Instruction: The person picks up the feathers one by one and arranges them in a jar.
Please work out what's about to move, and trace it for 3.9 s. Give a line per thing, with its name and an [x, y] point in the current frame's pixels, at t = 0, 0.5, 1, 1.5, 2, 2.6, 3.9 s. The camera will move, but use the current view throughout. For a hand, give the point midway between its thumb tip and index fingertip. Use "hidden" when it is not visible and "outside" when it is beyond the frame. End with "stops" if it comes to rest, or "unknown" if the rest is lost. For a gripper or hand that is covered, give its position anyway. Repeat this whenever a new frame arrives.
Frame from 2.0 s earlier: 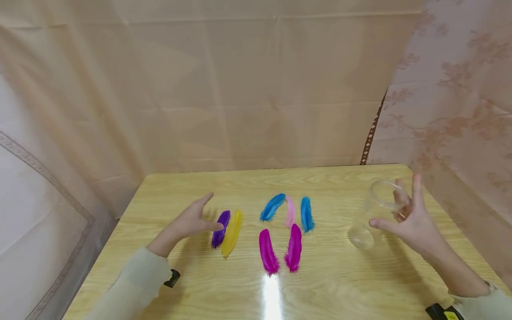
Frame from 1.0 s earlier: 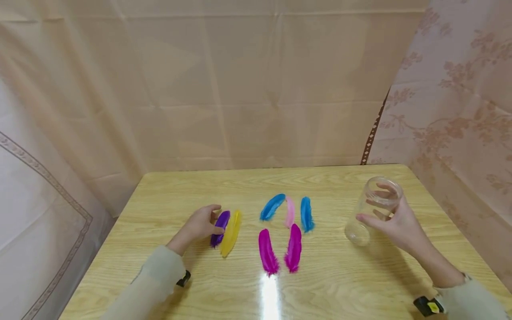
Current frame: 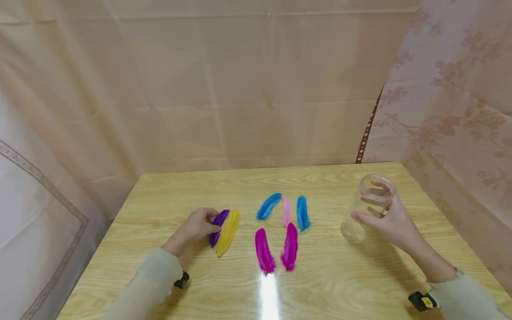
purple feather: [218, 227] [217, 225] [216, 221] [220, 221] [233, 217] [253, 214] [300, 189]
left hand: [221, 223] [220, 222] [221, 217] [225, 217] [237, 212] [257, 209] [305, 185]

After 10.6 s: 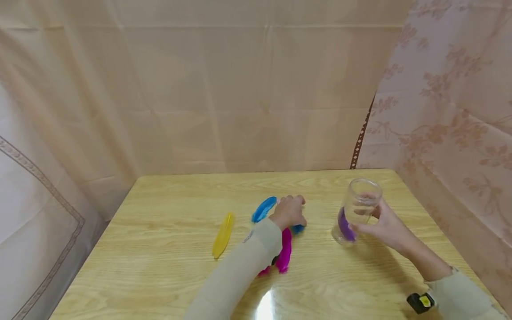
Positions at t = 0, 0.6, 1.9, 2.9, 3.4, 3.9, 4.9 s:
blue feather: [299, 222] [300, 221] [300, 220] [301, 223] [310, 215] [316, 210] [326, 209]
magenta feather: [286, 250] [286, 250] [286, 250] [286, 252] [289, 262] stops
left hand: [306, 213] [304, 213] [305, 217] [306, 215] [318, 206] [322, 200] [332, 196]

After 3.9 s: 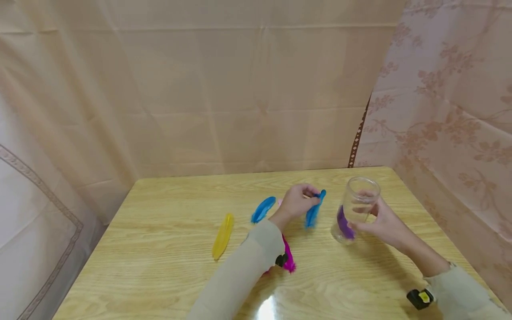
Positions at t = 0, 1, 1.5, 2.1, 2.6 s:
blue feather: [314, 209] [324, 207] [334, 202] [341, 201] [344, 196]
left hand: [321, 198] [330, 194] [342, 190] [350, 188] [353, 183]

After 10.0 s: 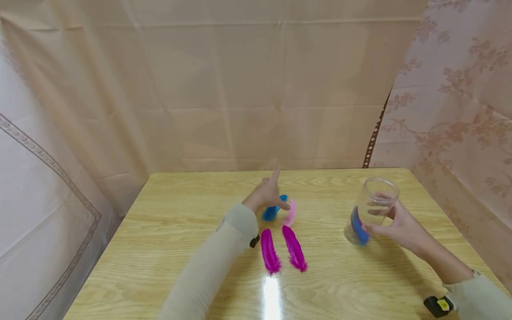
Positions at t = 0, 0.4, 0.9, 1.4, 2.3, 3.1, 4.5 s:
blue feather: [274, 209] [274, 209] [277, 207] [277, 213] [281, 207] [296, 202] [308, 198]
left hand: [286, 185] [285, 198] [281, 202] [282, 208] [286, 204] [296, 193] [316, 188]

